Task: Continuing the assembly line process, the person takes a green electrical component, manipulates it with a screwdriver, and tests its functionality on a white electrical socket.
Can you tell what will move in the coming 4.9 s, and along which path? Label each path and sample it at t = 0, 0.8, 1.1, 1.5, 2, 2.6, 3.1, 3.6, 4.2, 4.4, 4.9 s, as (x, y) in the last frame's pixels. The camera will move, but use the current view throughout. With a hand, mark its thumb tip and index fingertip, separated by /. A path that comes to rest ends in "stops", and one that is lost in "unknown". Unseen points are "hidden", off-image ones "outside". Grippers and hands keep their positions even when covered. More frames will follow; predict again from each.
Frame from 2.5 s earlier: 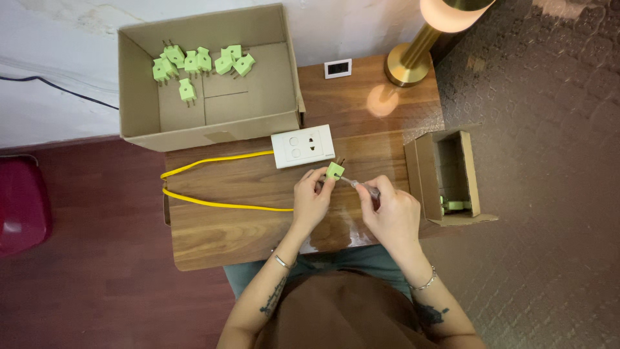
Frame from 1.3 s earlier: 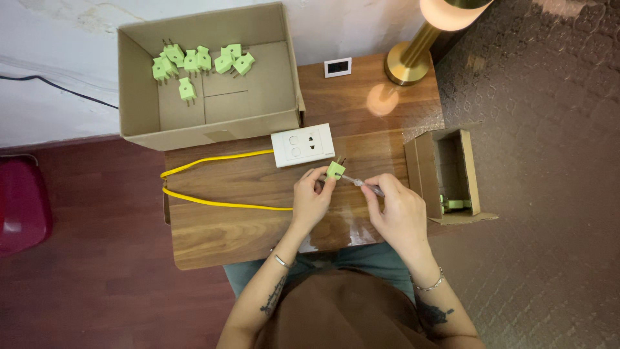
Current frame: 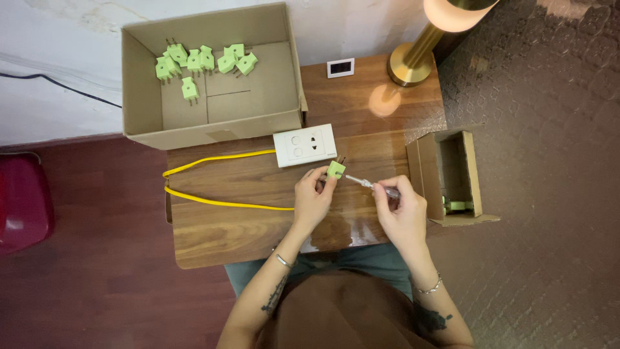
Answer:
green electrical plug: (336, 170) (337, 170) (337, 171) (337, 171) (339, 148) (316, 139) stops
clear-handled screwdriver: (370, 185) (374, 151) (374, 150) (363, 159) stops
yellow power cable: (219, 204) (220, 203) (220, 204) (220, 203) (239, 188) (231, 169) stops
left hand: (333, 178)/(333, 169) (334, 178)/(334, 170) (334, 178)/(334, 170) (337, 179)/(335, 171) (330, 190)/(337, 185) (300, 156)/(292, 145) (303, 156)/(290, 141) stops
right hand: (377, 187)/(379, 186) (371, 163)/(378, 162) (368, 165)/(374, 160) (348, 180)/(341, 171) (339, 153)/(330, 149) (310, 147)/(309, 137) stops

